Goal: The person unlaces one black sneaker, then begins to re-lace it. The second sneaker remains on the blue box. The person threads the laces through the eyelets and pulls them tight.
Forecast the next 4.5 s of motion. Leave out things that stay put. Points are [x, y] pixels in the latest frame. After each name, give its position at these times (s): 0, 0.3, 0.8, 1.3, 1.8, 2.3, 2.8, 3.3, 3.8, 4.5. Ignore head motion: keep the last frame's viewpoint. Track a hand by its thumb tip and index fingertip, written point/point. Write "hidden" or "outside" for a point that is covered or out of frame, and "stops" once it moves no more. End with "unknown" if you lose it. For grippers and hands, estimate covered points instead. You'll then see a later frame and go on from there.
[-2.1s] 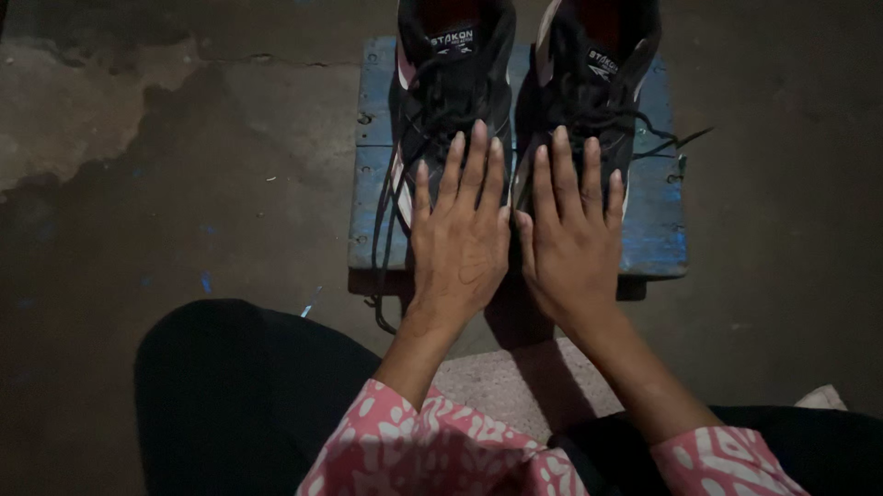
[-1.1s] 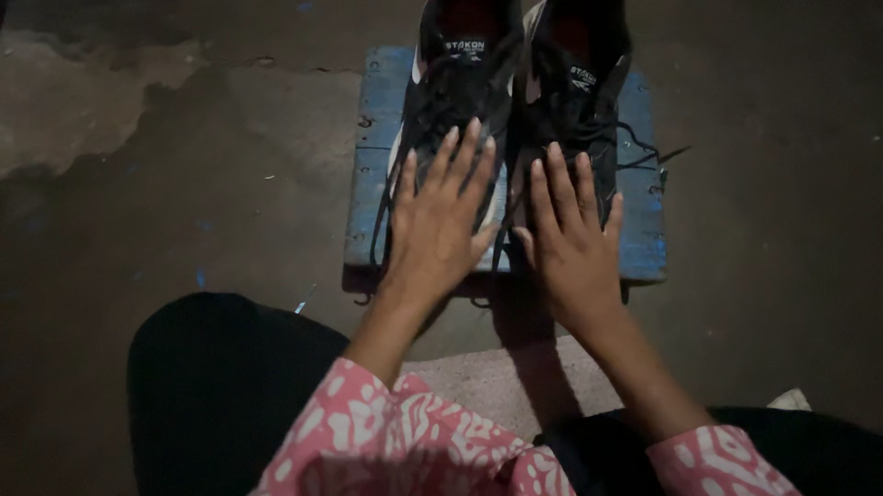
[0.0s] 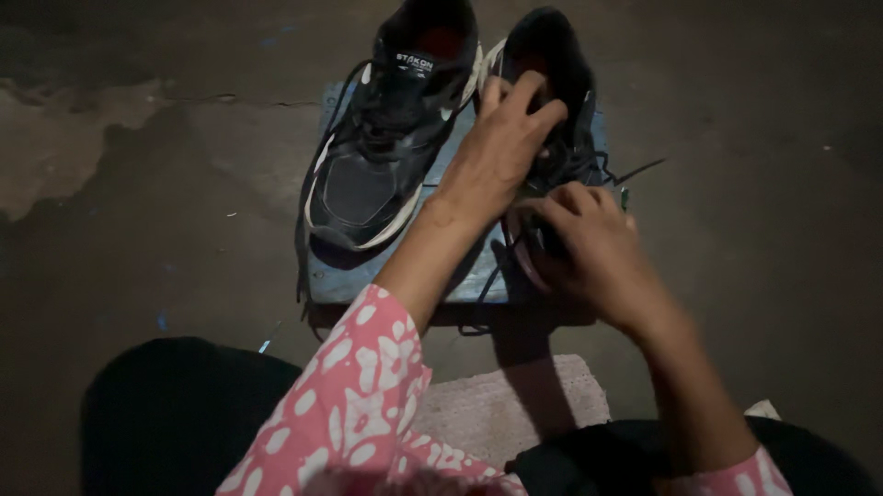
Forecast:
black sneaker with white sole: [549, 154] [555, 204] [514, 237] [510, 239] [501, 237] [507, 240] [507, 236] [505, 235] [542, 217] [550, 215]
black shoelace: [573, 165] [587, 205] [571, 211] [564, 217] [596, 189] [557, 217] [564, 221] [556, 213] [592, 219] [575, 229]
left hand: [523, 147]/[563, 109] [545, 200]/[558, 180] [560, 269]/[548, 241] [551, 260]/[539, 225] [541, 251]/[537, 217] [534, 251]/[525, 230] [528, 228]/[523, 214] [537, 254]/[544, 235] [538, 226]/[565, 215] [544, 207]/[548, 195]
right hand: [542, 264]/[524, 206] [593, 263]/[585, 245] [595, 238]/[585, 223] [565, 241]/[574, 243] [788, 140]/[769, 99] [554, 258]/[555, 239] [581, 284]/[589, 260] [549, 262]/[561, 249] [585, 298]/[597, 275] [530, 325]/[546, 323]

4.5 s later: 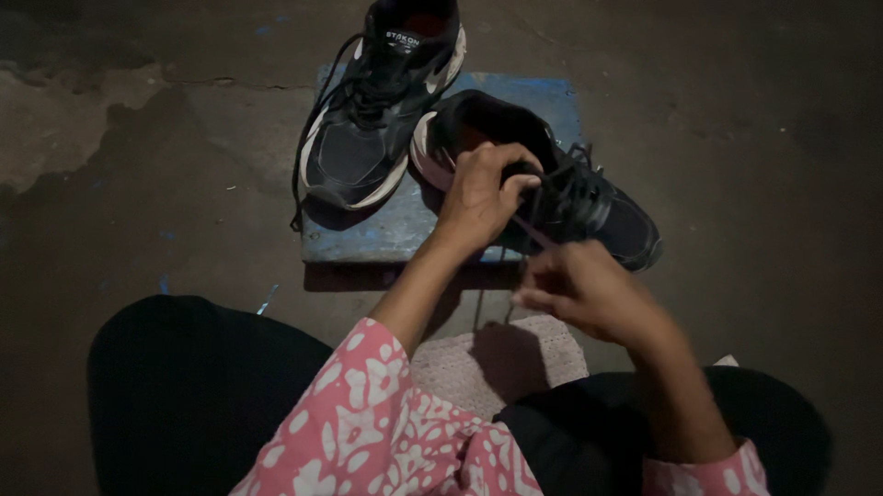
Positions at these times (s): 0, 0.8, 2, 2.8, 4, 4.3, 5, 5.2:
black sneaker with white sole: [538, 186] [541, 194] [527, 201] [526, 202] [526, 203] [525, 204] [529, 205] [534, 204]
black shoelace: [563, 200] [548, 203] [549, 214] [534, 194] [561, 198] [566, 199] [557, 201] [554, 214]
left hand: [533, 178]/[537, 166] [533, 182]/[535, 171] [532, 219]/[526, 185] [539, 172]/[521, 161] [546, 173]/[536, 180] [545, 173]/[527, 163] [546, 167]/[525, 171] [557, 183]/[536, 160]
right hand: [517, 296]/[533, 294] [497, 307]/[513, 307] [565, 197]/[564, 166] [603, 172]/[595, 121] [587, 173]/[569, 182] [603, 170]/[590, 178] [578, 171]/[576, 178] [588, 181]/[592, 159]

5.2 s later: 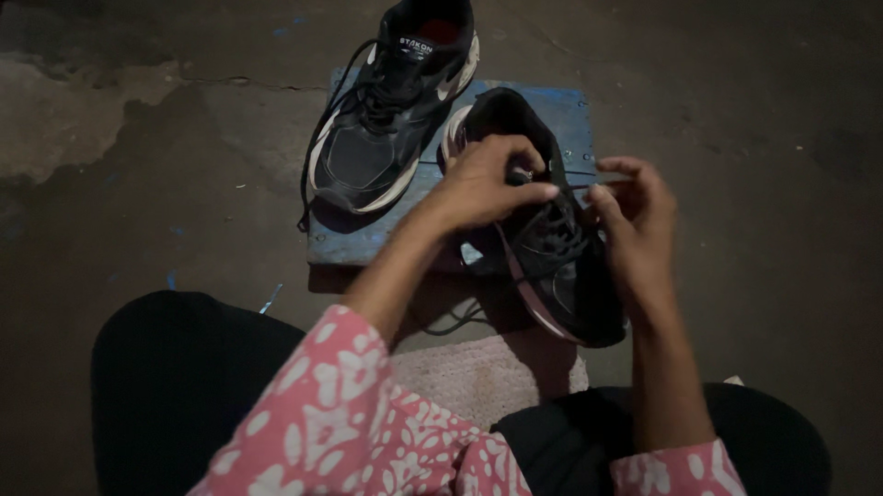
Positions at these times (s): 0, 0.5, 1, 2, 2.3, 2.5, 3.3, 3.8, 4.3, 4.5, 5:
black sneaker with white sole: [538, 216] [531, 217] [534, 217] [526, 215] [524, 222] [527, 222] [526, 215] [522, 219] stops
black shoelace: [559, 227] [545, 220] [551, 219] [537, 212] [547, 172] [577, 174] [552, 201] [547, 208] [538, 223] [531, 220] [539, 225]
left hand: [563, 196]/[542, 172] [524, 218]/[528, 191] [532, 198]/[526, 186] [481, 209]/[488, 155] [535, 31]/outside [548, 78]/[543, 42] [517, 199]/[527, 175] [527, 209]/[537, 201] [515, 217]/[514, 201] [512, 221]/[512, 203] [514, 212]/[516, 200]
right hand: [594, 195]/[599, 173] [554, 218]/[540, 195] [559, 234]/[556, 228] [545, 225]/[559, 217] [542, 230]/[557, 219] [539, 236]/[561, 222] [555, 235]/[561, 231] [539, 244]/[557, 234] [523, 261]/[552, 249] [522, 246]/[536, 235] [552, 253]/[566, 235]

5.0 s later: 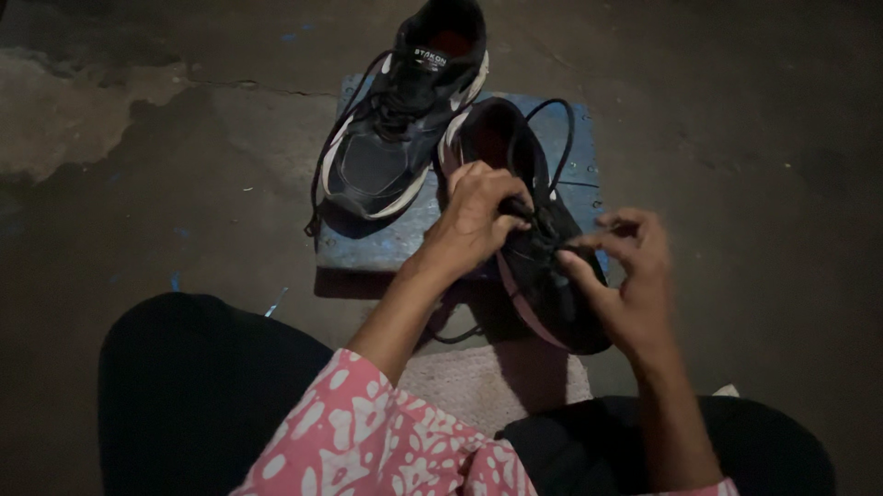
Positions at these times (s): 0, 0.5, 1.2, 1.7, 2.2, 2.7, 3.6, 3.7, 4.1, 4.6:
black shoelace: [549, 234] [550, 217] [564, 235] [549, 227] [563, 226] [552, 225] [580, 260] [564, 246] [552, 221] [550, 226]
left hand: [524, 221]/[526, 210] [532, 224]/[539, 214] [529, 210]/[539, 194] [515, 219]/[532, 209] [523, 208]/[535, 195] [522, 214]/[528, 203] [514, 208]/[532, 197] [518, 207]/[530, 197] [520, 211]/[524, 198] [516, 201]/[536, 195]
right hand: [561, 262]/[575, 245] [545, 244]/[561, 240] [587, 280]/[591, 273] [534, 250]/[548, 254] [543, 273]/[567, 270] [522, 253]/[537, 266] [710, 395]/[679, 372] [654, 324]/[657, 335] [515, 252]/[540, 263] [546, 246]/[554, 272]

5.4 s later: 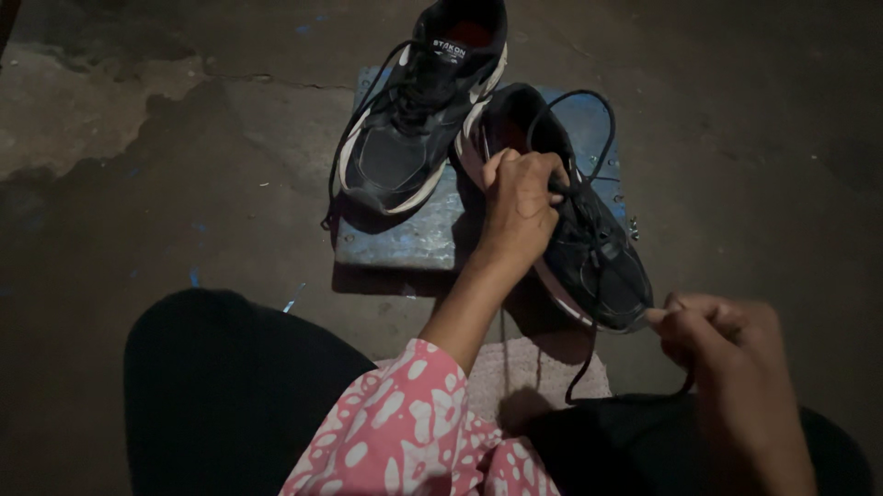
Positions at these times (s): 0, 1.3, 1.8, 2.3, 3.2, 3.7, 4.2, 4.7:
black sneaker with white sole: [559, 209] [557, 204] [561, 206] [555, 208] [549, 208] stops
black shoelace: [596, 248] [575, 208] [579, 219] [588, 203] [581, 201] [578, 199] [579, 209] [585, 211]
left hand: [539, 201]/[565, 185] [525, 219]/[538, 207] [569, 204]/[548, 196] [585, 208]/[570, 194] [577, 206]/[571, 200] [589, 189]/[567, 186] [594, 195]/[540, 223] [597, 204]/[591, 254]
right hand: [671, 315]/[696, 355] [576, 218]/[594, 207] [596, 211]/[611, 202] [592, 214]/[602, 198] [590, 208]/[596, 199] [585, 211]/[597, 199] [591, 210]/[597, 201] [589, 207]/[589, 201]

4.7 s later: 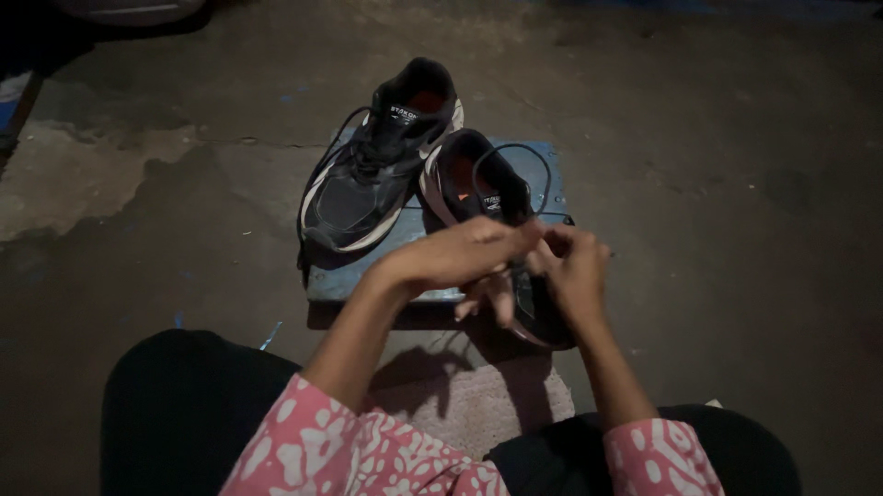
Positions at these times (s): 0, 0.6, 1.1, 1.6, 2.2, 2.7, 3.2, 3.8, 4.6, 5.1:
black shoelace: [524, 241] [522, 258] [534, 222] [519, 227] [509, 237] [520, 253] [518, 251] [511, 244] [510, 256] [511, 255]
left hand: [526, 233]/[530, 278] [505, 305]/[506, 328] [519, 236]/[517, 230] [498, 177]/[516, 195] [472, 206]/[489, 187] [492, 251]/[502, 235] [500, 245]/[506, 214] [487, 239]/[495, 218] [506, 250]/[500, 219] [501, 247]/[497, 218]
right hand: [538, 238]/[540, 232] [537, 234]/[542, 230] [533, 234]/[537, 228] [530, 232]/[537, 231] [528, 231]/[533, 225] [543, 227]/[534, 217] [532, 245]/[535, 224] [516, 264]/[520, 245] [512, 269]/[522, 256] [527, 268]/[523, 257]

